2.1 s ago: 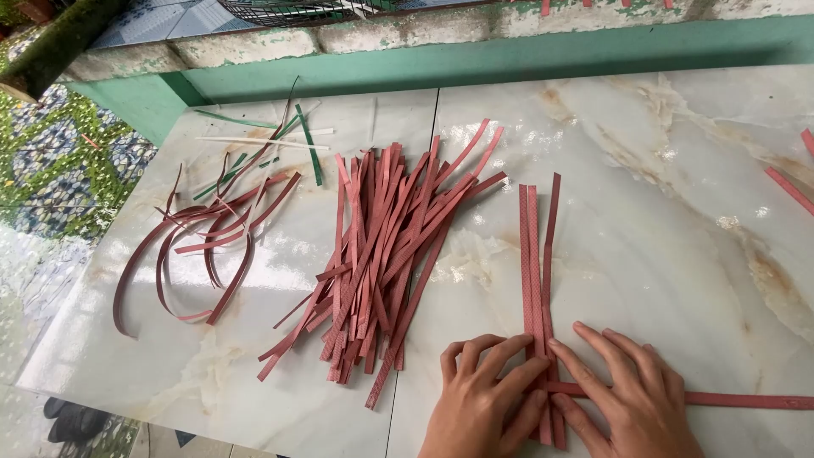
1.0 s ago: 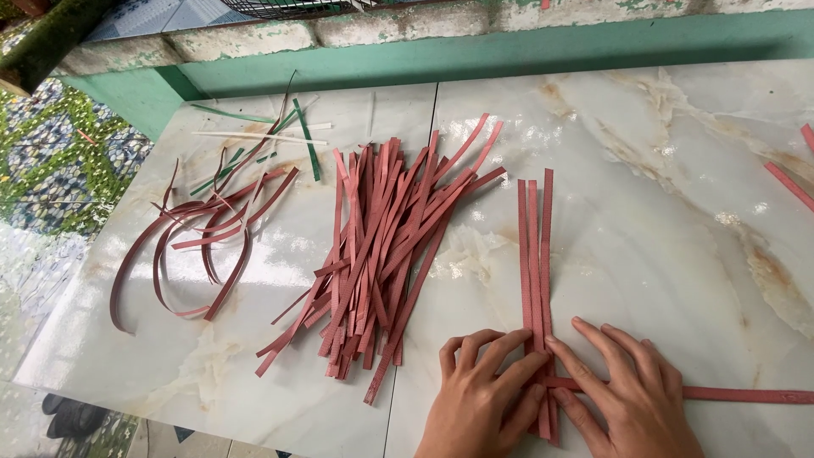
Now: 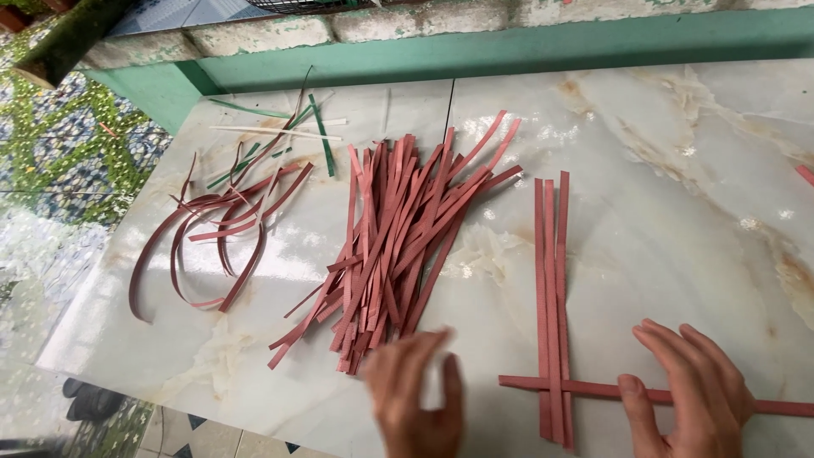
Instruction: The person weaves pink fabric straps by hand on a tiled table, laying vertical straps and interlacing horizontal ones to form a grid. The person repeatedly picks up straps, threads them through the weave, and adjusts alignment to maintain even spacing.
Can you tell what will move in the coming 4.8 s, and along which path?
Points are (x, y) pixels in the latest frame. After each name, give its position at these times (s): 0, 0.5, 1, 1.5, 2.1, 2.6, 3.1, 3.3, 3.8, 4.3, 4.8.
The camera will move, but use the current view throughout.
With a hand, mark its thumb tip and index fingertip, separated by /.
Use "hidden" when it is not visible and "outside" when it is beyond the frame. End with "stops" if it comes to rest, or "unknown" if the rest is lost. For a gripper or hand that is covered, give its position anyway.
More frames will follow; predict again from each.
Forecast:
creased pink strap: hidden hidden hidden (382, 188) (348, 240) (773, 431) (746, 281) (734, 242) (634, 249) (637, 243) (584, 312)
pink strap: hidden hidden (363, 209) (356, 181) (331, 196) (758, 339) (479, 292) (493, 293) (489, 308) stops
left hand: (447, 352)/(448, 334) (383, 266)/(362, 262) (362, 276)/(368, 283) (348, 266)/(352, 286) (327, 264)/(326, 280) (495, 380)/(514, 386) (479, 352)/(479, 351) (484, 357)/(486, 361) (481, 365)/(483, 366) stops
right hand: (629, 372)/(640, 333) (629, 366)/(644, 338) (628, 367)/(645, 338) (630, 371)/(649, 340) (640, 378)/(661, 344) (648, 431)/(638, 403) (695, 322)/(704, 320) (668, 306)/(666, 308) (612, 310)/(622, 309) (642, 310)/(622, 291) (586, 345)/(588, 320)

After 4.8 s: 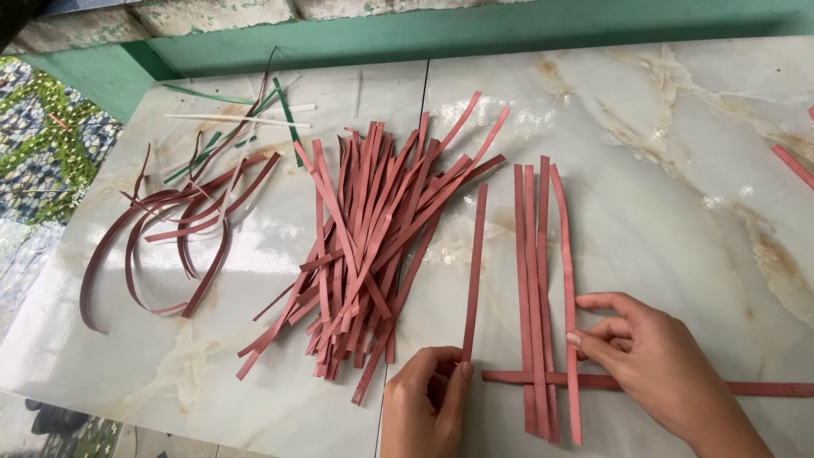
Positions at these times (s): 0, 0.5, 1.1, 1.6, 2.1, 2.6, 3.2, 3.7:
pink strap: (472, 305) (471, 306) (733, 313) (625, 224) (603, 278) (576, 298) (573, 309) (573, 309)
left hand: (464, 367)/(466, 368) (465, 366)/(467, 369) (587, 420)/(563, 409) (506, 406)/(480, 370) (477, 394)/(468, 364) (462, 388)/(459, 364) (348, 312)/(339, 309) (323, 306)/(323, 304)
right hand: (571, 336)/(573, 310) (581, 325)/(571, 316) (712, 312)/(682, 317) (606, 264)/(608, 257) (593, 312)/(599, 268) (579, 336)/(571, 291) (640, 294)/(630, 266) (646, 293)/(642, 265)

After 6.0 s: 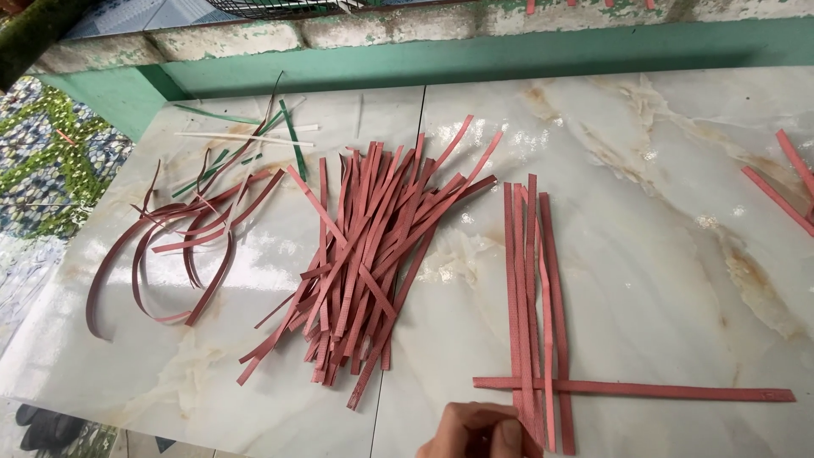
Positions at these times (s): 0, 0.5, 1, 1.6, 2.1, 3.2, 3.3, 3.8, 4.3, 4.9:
pink strap: (533, 310) (533, 310) (533, 310) (527, 303) (526, 302) (525, 300) (531, 298) stops
long pink strap: (519, 448) (571, 442) (622, 437) (658, 349) (645, 352) (616, 324) (621, 328) (633, 324) (597, 322) (626, 344)

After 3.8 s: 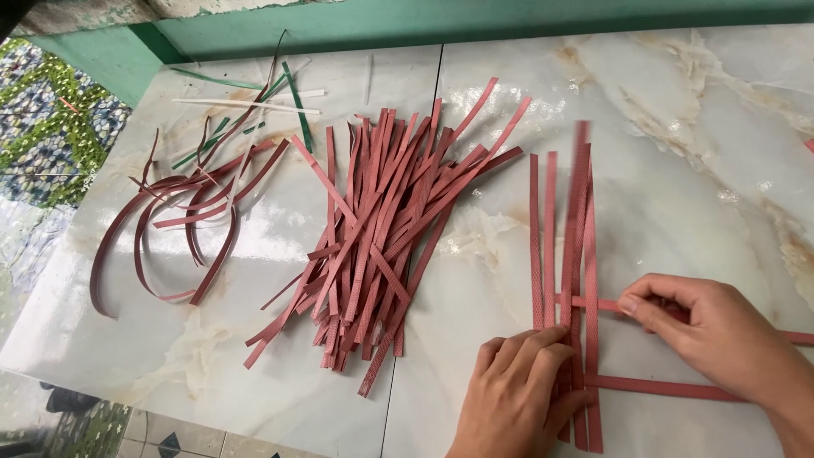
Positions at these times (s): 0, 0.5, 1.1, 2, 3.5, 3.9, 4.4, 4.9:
long pink strap: (664, 388) (664, 388) (664, 388) (664, 388) (642, 390) (636, 392) (659, 398) (659, 398)
long pink strap: (680, 316) (640, 314) (673, 338) (680, 359) (677, 368) (670, 363) (668, 367) (680, 363)
left hand: (594, 388)/(564, 360) (591, 391)/(561, 346) (590, 387)/(558, 356) (591, 395)/(560, 320) (607, 427)/(599, 399) (610, 430)/(599, 399) (554, 392)/(571, 359) (561, 390)/(543, 335)
right hand: (624, 303)/(624, 329) (598, 310)/(615, 340) (618, 336)/(589, 306) (621, 364)/(595, 347) (634, 363)/(616, 345) (627, 362)/(602, 348) (613, 400)/(605, 343) (609, 404)/(586, 339)

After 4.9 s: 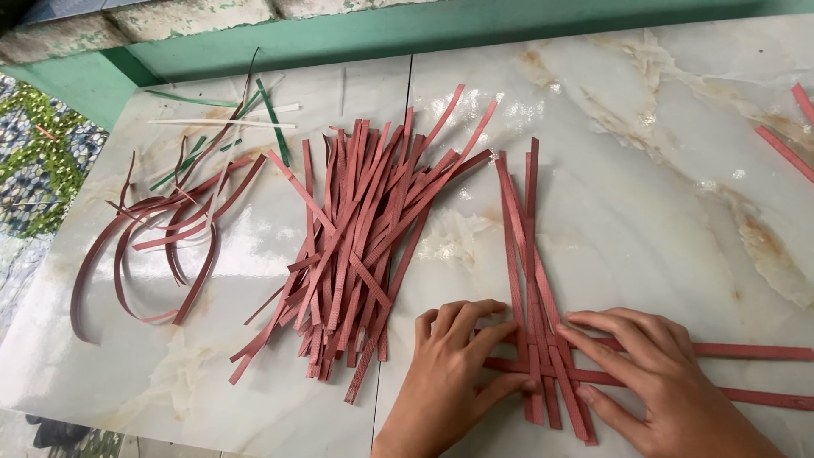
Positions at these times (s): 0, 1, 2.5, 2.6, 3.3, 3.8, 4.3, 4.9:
pink strap: (532, 277) (538, 282) (539, 283) (538, 284) (540, 285) (544, 284) (542, 285) (553, 290)
pink strap: (549, 305) (564, 300) (561, 299) (561, 300) (562, 295) (562, 296) (562, 296) (568, 302)
long pink strap: (649, 347) (640, 336) (642, 340) (641, 339) (636, 341) (630, 339) (631, 340) (648, 340)
left hand: (536, 381)/(517, 330) (540, 393)/(528, 322) (543, 391)/(547, 336) (542, 390)/(546, 336) (542, 390)/(546, 335) (541, 393)/(557, 331) (541, 395)/(551, 331) (505, 388)/(507, 299)
right hand: (587, 393)/(561, 331) (567, 390)/(565, 328) (566, 394)/(560, 323) (565, 394)/(561, 323) (563, 397)/(554, 322) (563, 394)/(553, 321) (562, 396)/(552, 323) (593, 390)/(587, 330)

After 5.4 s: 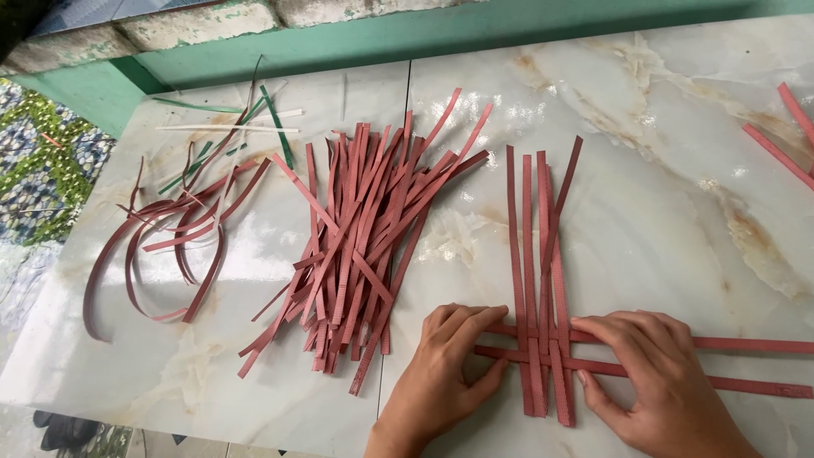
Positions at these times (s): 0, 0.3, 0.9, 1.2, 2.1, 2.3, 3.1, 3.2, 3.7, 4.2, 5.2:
long pink strap: (618, 370) (621, 375) (614, 371) (600, 366) (591, 359) (581, 361) (587, 355) (587, 356) (590, 355) (598, 353) (598, 353)
creased pink strap: (552, 288) (552, 288) (552, 288) (547, 297) (538, 294) stops
long pink strap: (642, 340) (643, 343) (643, 344) (644, 341) (612, 331) (601, 334) (604, 332) (604, 332) (604, 331) (614, 329) (614, 329)
left hand: (504, 361)/(506, 313) (506, 360)/(506, 316) (519, 368)/(520, 332) (542, 387)/(533, 334) (543, 387)/(540, 334) (541, 387)/(539, 335) (538, 385)/(540, 345) (538, 385)/(541, 346) (555, 397)/(541, 345) stops
right hand: (582, 375)/(576, 326) (587, 373)/(579, 330) (583, 372)/(571, 327) (576, 370)/(560, 325) (562, 374)/(550, 321) (565, 374)/(542, 331) (560, 368)/(547, 327) (559, 368)/(547, 327) (563, 367)/(549, 326) (568, 376)/(555, 310) (566, 373)/(536, 327)

